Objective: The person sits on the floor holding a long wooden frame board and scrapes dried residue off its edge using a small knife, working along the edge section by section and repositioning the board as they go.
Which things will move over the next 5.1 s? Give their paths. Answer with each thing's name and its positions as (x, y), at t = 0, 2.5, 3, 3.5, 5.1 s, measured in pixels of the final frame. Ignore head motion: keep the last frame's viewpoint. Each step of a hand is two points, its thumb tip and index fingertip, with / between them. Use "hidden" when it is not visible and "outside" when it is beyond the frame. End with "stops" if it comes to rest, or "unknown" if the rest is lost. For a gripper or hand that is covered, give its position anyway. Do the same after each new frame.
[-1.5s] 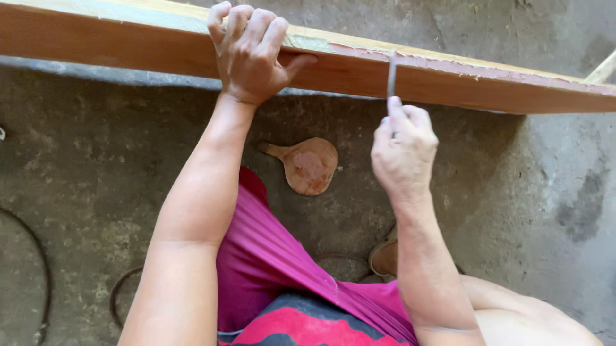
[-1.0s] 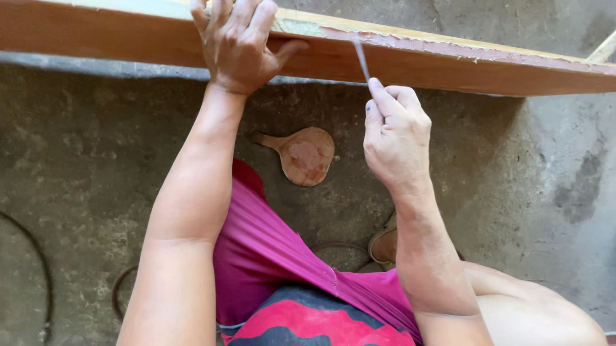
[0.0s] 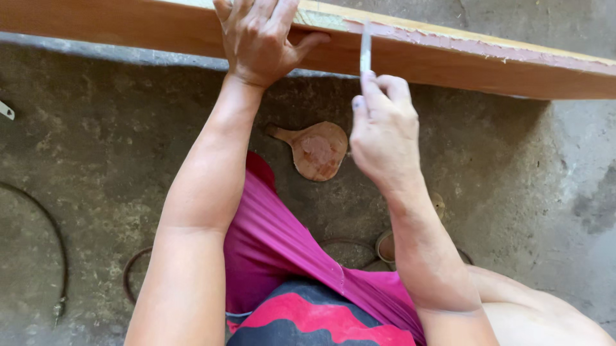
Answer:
small knife: (366, 52) (490, 179) hidden hidden (329, 175)
right hand: (359, 101)/(362, 74) (501, 201)/(503, 191) (370, 137)/(365, 137) (270, 134)/(266, 130) (332, 185)/(335, 175)

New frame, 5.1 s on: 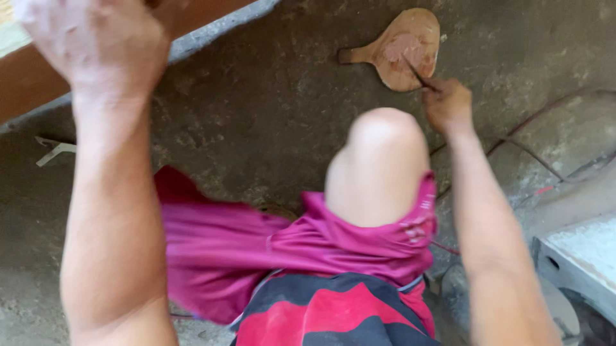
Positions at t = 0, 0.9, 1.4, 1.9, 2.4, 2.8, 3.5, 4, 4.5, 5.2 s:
small knife: (418, 75) (409, 73) (411, 71) outside outside outside outside outside outside outside
left hand: (131, 3)/(120, 4) (138, 35)/(96, 4) (168, 14)/outside outside outside outside outside outside outside outside
right hand: (426, 85)/(426, 71) (417, 78)/(411, 63) (414, 70)/(410, 62) outside outside outside outside outside outside outside

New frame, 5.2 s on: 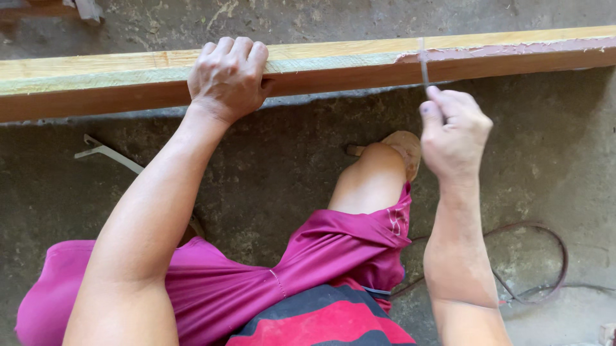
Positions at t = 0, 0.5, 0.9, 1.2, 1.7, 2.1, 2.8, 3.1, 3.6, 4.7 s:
small knife: (424, 69) (382, 88) (391, 82) (377, 80) (348, 91) (355, 95) (349, 81) (367, 85) (417, 84) (449, 80)
right hand: (426, 108)/(430, 92) (390, 121)/(392, 100) (400, 117)/(402, 104) (377, 119)/(379, 99) (372, 125)/(371, 107) (367, 131)/(367, 110) (349, 121)/(351, 95) (380, 120)/(378, 101) (426, 118)/(429, 101) (455, 116)/(454, 99)

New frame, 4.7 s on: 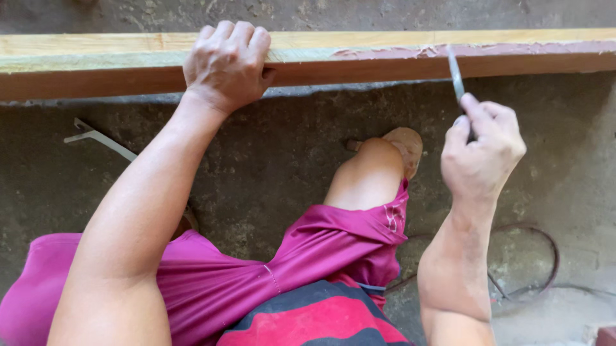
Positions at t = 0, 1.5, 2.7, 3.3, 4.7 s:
small knife: (456, 77) (407, 72) (395, 79) (351, 76) (437, 70)
left hand: (267, 63)/(254, 48) (271, 64)/(258, 48) (277, 62)/(265, 41) (275, 64)/(265, 41) (270, 64)/(256, 46)
right hand: (460, 115)/(460, 97) (418, 108)/(418, 88) (399, 112)/(399, 92) (352, 117)/(357, 94) (438, 108)/(444, 85)

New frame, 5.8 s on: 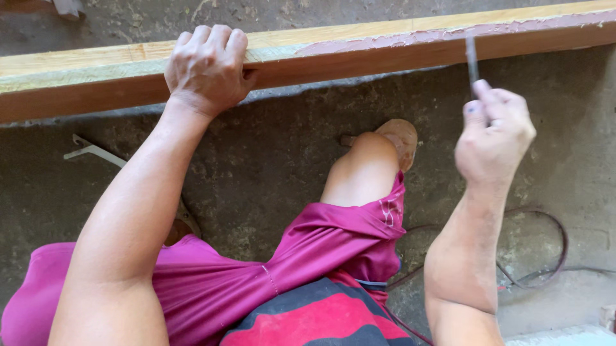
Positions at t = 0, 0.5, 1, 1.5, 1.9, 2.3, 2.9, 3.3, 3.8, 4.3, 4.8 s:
small knife: (473, 62) (469, 57) (439, 58) (425, 60) (427, 56) (437, 120) (392, 169) (395, 169) (391, 165) (389, 168) (427, 112)
left hand: (248, 65)/(234, 53) (248, 65)/(233, 51) (252, 66)/(237, 52) (253, 65)/(238, 51) (250, 66)/(237, 52) (223, 73)/(213, 63) (188, 69)/(189, 48) (189, 65)/(190, 50) (193, 69)/(183, 64) (208, 69)/(197, 66) (246, 65)/(229, 48)
right hand: (470, 103)/(477, 82) (474, 90)/(474, 70) (453, 93)/(453, 73) (434, 95)/(434, 74) (436, 95)/(435, 73) (442, 149)/(446, 133) (392, 174)/(395, 163) (399, 171)/(396, 161) (396, 168)/(392, 159) (393, 170)/(388, 161) (399, 130)/(407, 129)

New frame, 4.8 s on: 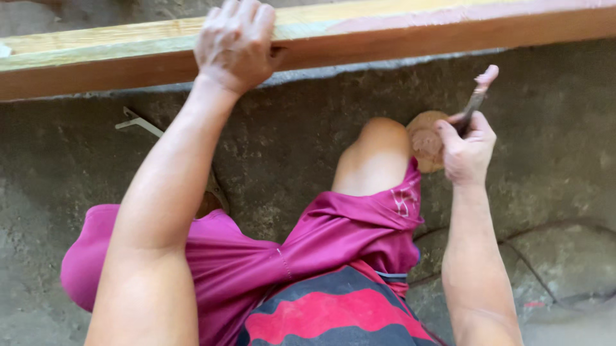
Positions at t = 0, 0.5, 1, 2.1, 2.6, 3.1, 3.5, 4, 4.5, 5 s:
small knife: (475, 102) (344, 48) (342, 47) (356, 32) (400, 44) (402, 43) (396, 42) (373, 40) (392, 37) (350, 44)
left hand: (281, 44)/(264, 26) (233, 65)/(235, 12) (155, 231)/(145, 235) (153, 44)/outside (216, 54)/(164, 15) (208, 53)/(170, 23) (209, 52)/(166, 22) (206, 51)/(166, 22) (209, 52)/(162, 22) (204, 49)/(156, 18)
right hand: (439, 120)/(448, 120) (337, 67)/(337, 57) (338, 64)/(333, 44) (339, 58)/(350, 52) (408, 74)/(408, 57) (403, 86)/(410, 64) (403, 83)/(405, 58) (389, 71)/(390, 48) (397, 77)/(399, 54) (359, 86)/(360, 61)

